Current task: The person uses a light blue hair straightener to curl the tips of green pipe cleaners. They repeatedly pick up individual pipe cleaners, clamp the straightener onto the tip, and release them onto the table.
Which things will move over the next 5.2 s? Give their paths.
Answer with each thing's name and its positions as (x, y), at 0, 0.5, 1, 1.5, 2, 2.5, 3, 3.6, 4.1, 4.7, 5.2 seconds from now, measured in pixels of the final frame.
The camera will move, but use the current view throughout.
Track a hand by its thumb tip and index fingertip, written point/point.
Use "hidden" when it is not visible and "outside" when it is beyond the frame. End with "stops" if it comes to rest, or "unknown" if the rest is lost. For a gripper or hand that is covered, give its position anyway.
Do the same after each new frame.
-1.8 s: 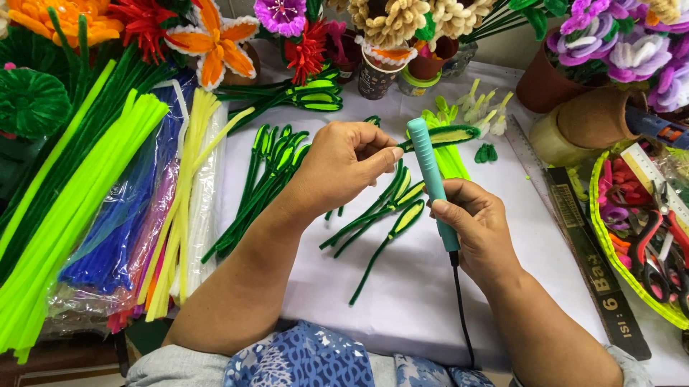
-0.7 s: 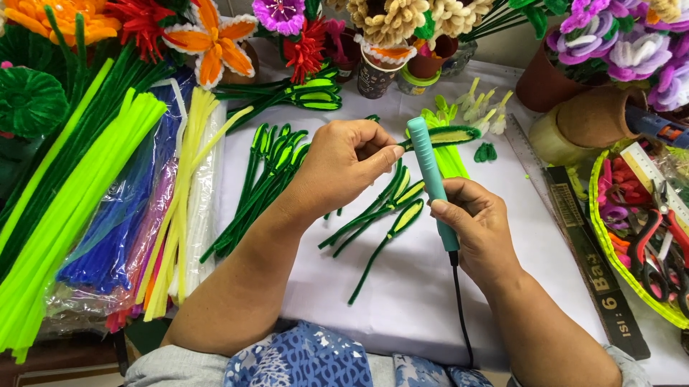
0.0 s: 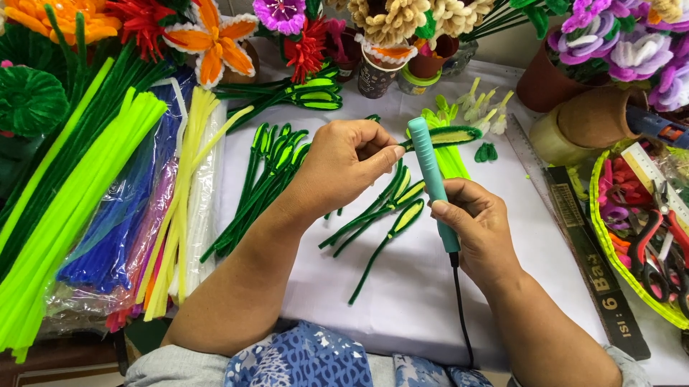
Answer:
light blue hair straightener: (433, 181) (434, 182) (445, 177) (441, 178) (441, 178) (441, 177) (440, 178) (441, 177) (448, 174) stops
right hand: (432, 206)/(428, 196) (433, 206)/(429, 197) (443, 200)/(436, 187) (440, 198)/(434, 192) (438, 196)/(435, 189) (438, 196)/(435, 189) (437, 198)/(434, 191) (438, 197)/(435, 190) (444, 193)/(440, 181) (444, 192)/(443, 184) (443, 195)/(445, 186)

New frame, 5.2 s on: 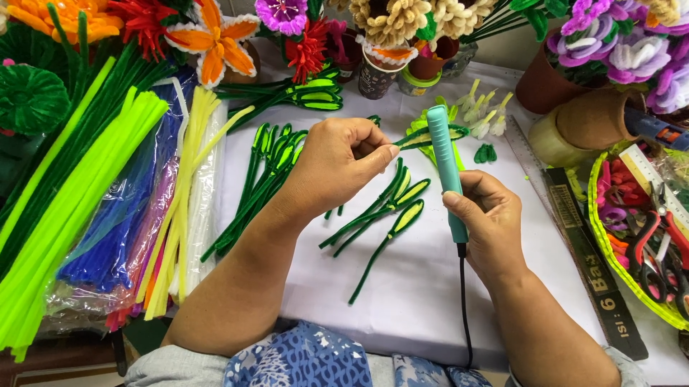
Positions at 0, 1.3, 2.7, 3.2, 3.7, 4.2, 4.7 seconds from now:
right hand: (443, 196)/(445, 186) (448, 187)/(452, 179) (446, 187)/(454, 175) (450, 187)/(456, 177) (443, 192)/(446, 181) (446, 194)/(447, 183) (448, 199)/(446, 190)

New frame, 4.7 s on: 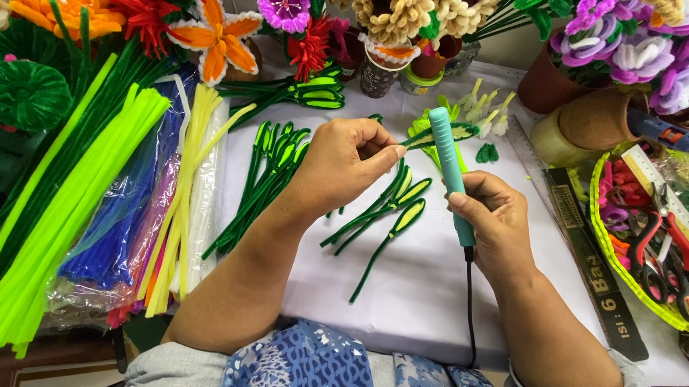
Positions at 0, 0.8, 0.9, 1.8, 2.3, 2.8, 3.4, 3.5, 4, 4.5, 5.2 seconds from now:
light blue hair straightener: (452, 176) (447, 177) (447, 179) (442, 179) (436, 179) (454, 179) (471, 167) (470, 165) (472, 163) (473, 166) (464, 176)
green and yellow pipe cleaner leaf: (408, 144) (409, 145) (410, 146) (415, 145) (412, 148) (417, 147) (411, 142) (409, 139) (399, 129) (390, 124) (385, 127)
left hand: (395, 153)/(398, 158) (394, 153)/(399, 157) (395, 153)/(400, 158) (402, 150)/(404, 155) (404, 152)/(408, 157) (404, 151)/(407, 159) (397, 148)/(400, 158) (396, 147)/(398, 157) (385, 134)/(390, 139) (380, 133)/(388, 120) (376, 130)/(389, 120)
right hand: (451, 198)/(448, 189) (446, 199)/(440, 189) (446, 199)/(440, 191) (443, 202)/(438, 193) (437, 204)/(434, 191) (451, 200)/(448, 192) (464, 182)/(468, 172) (463, 181)/(471, 170) (461, 182)/(476, 170) (461, 184)/(493, 168) (458, 191)/(487, 175)

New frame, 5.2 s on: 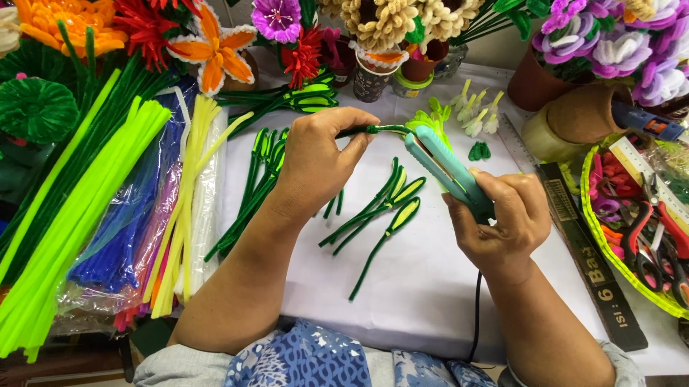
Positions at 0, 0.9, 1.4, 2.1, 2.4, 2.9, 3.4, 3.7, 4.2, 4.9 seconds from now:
light blue hair straightener: (450, 172) (448, 166) (448, 164) (439, 166) (437, 168) (437, 166) (441, 166) (442, 166) (451, 152) (442, 160)
green and yellow pipe cleaner leaf: (374, 129) (367, 112) (366, 112) (375, 124) (378, 125) (382, 128) (397, 134) (398, 133) (365, 107) (416, 158)
left hand: (365, 132)/(377, 122) (365, 111)/(372, 101) (363, 113)/(370, 102) (367, 117)/(378, 114) (369, 110)/(375, 113) (373, 110)/(378, 114) (389, 120)/(397, 117) (385, 120)/(392, 122) (364, 112)/(361, 106) (415, 164)/(417, 155)
right hand: (445, 186)/(472, 170) (444, 181)/(468, 167) (445, 179)/(471, 165) (441, 181)/(465, 164) (440, 182)/(460, 167) (440, 181)/(459, 167) (443, 181)/(462, 166) (443, 180)/(462, 167) (444, 177)/(468, 157) (440, 189)/(455, 170)

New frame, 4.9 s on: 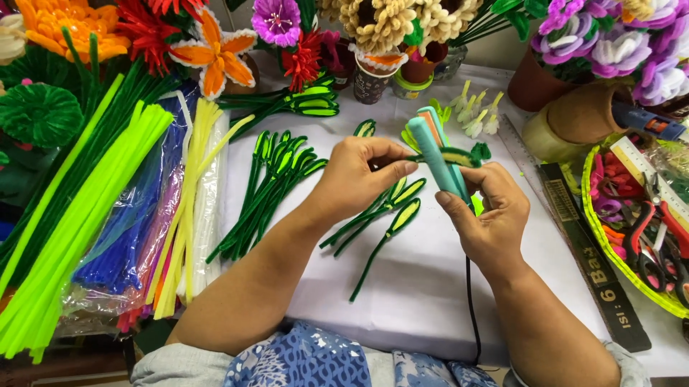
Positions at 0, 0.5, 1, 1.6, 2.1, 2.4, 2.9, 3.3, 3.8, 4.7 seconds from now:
light blue hair straightener: (441, 161) (448, 167) (449, 168) (440, 170) (441, 173) (443, 173) (457, 166) (458, 161) (454, 163) (479, 147)
green and yellow pipe cleaner leaf: (416, 159) (426, 158) (426, 158) (428, 161) (426, 163) (423, 164) (423, 163) (424, 162) (397, 155) (359, 154)
left hand: (414, 165)/(416, 156) (417, 168)/(421, 159) (417, 165)/(419, 161) (420, 170)/(422, 168) (416, 168)/(418, 164) (411, 167)/(413, 167) (410, 165)/(412, 168) (408, 168)/(409, 173) (380, 160)/(385, 162) (351, 160)/(351, 165)
right hand: (440, 190)/(454, 171) (446, 187)/(452, 173) (444, 185)/(449, 173) (438, 193)/(444, 177) (442, 194)/(442, 183) (443, 192)/(445, 180) (453, 182)/(455, 173) (452, 179)/(458, 166) (450, 184)/(458, 167) (476, 167)/(475, 155)

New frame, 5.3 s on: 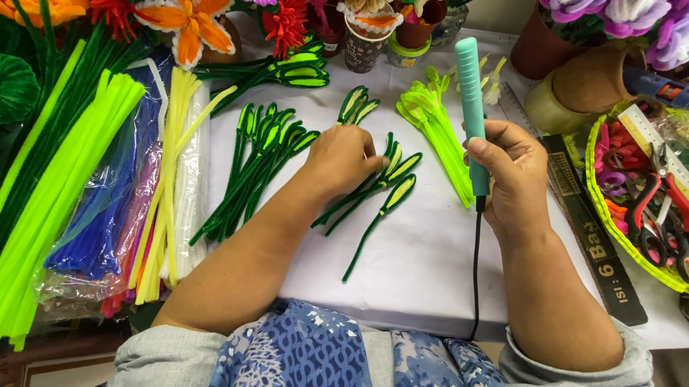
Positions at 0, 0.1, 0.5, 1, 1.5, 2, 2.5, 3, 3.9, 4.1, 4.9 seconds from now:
light blue hair straightener: (474, 116) (472, 118) (472, 117) (472, 113) (464, 119) (449, 130) (426, 144) (420, 149) stops
green and yellow pipe cleaner leaf: (379, 170) (379, 168) (380, 144) (361, 104) (365, 92) (370, 95) (389, 115) (392, 126) (397, 132) stops
left hand: (377, 161)/(370, 162) (375, 169)/(369, 167) (377, 148)/(376, 149) (357, 108)/(364, 95) (366, 98)/(371, 97) (372, 102)/(373, 90) (380, 125)/(377, 103) (382, 135)/(376, 118) (392, 141)/(383, 126) stops
right hand: (470, 140)/(471, 129) (469, 143)/(470, 131) (469, 142)/(470, 129) (473, 138)/(467, 129) (472, 134)/(451, 134) (454, 146)/(444, 142) (428, 165)/(422, 156) (423, 166)/(417, 159) stops

